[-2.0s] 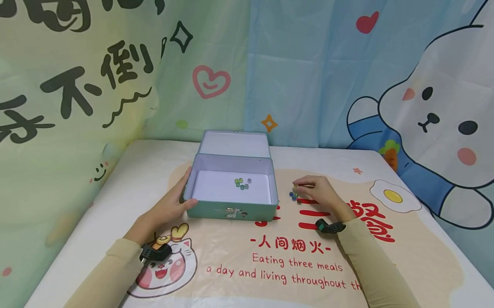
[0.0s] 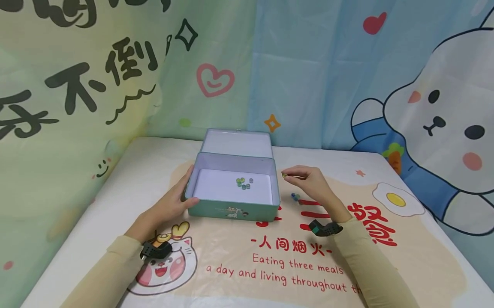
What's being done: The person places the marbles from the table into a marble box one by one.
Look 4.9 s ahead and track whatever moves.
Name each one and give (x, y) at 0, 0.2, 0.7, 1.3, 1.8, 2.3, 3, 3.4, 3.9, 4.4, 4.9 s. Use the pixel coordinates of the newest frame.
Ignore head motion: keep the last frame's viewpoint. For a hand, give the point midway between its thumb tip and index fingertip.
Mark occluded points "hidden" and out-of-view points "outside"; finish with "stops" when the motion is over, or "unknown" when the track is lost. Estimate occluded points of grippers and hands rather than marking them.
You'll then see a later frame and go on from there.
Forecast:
yellow-green glass marble: (284, 175) (279, 172) (269, 165) (253, 157) (246, 157) (240, 161) (239, 169) (240, 173) (242, 178) stops
right hand: (288, 175) (284, 172) (274, 165) (258, 158) (251, 158) (246, 161) (244, 169) (246, 173) (249, 179) stops

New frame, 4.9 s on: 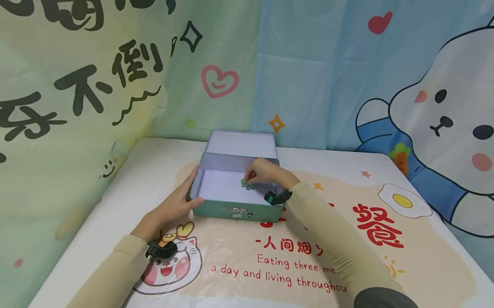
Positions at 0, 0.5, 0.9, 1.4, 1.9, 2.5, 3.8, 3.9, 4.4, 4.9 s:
right hand: (253, 182) (253, 182) (253, 182) (252, 181) (248, 173) (255, 168) (309, 188) (309, 192) (309, 200) (308, 203)

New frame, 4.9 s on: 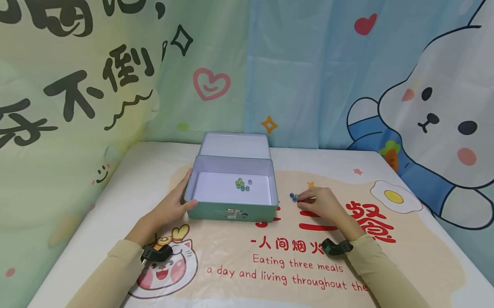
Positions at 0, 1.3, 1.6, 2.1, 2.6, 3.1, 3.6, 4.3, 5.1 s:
dark green glass marble: (298, 200) (298, 200) (298, 200) (297, 199) (295, 199) (293, 197) (289, 195) (276, 185) (256, 166)
right hand: (302, 202) (304, 201) (303, 200) (301, 200) (300, 199) (297, 197) (294, 195) (281, 184) (262, 168)

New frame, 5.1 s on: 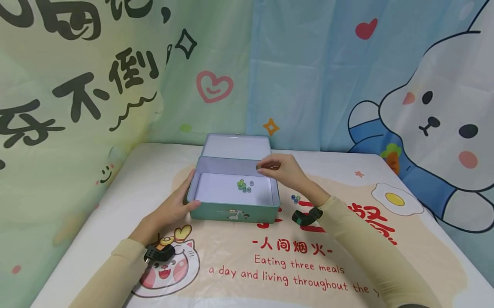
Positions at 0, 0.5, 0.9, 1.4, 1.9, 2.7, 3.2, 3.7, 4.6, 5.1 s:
dark green glass marble: (258, 167) (249, 158) (243, 154) (239, 158) (236, 167) (240, 176) (242, 178) stops
right hand: (264, 169) (255, 160) (249, 156) (245, 158) (241, 167) (246, 176) (248, 178) (250, 179) (249, 180) (246, 175)

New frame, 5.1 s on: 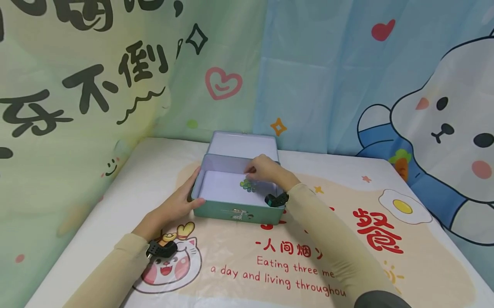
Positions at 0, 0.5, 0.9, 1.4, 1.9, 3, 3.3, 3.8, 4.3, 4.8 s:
right hand: (252, 175) (257, 168) (271, 169) (291, 176) (304, 182) (305, 198) stops

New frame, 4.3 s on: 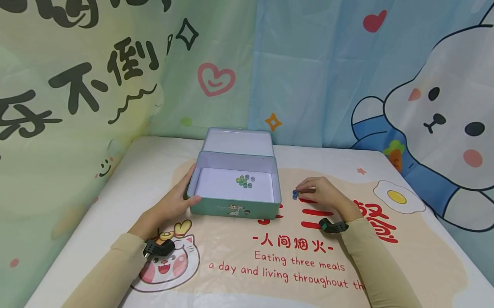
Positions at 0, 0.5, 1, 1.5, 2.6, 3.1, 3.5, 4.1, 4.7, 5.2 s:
teal glass marble: (298, 192) (298, 192) (298, 191) (298, 189) (296, 185) (295, 183) (292, 181) (283, 173) (264, 165) (257, 160)
right hand: (302, 193) (302, 193) (302, 192) (302, 190) (301, 185) (299, 184) (297, 182) (288, 173) (269, 167) (262, 162)

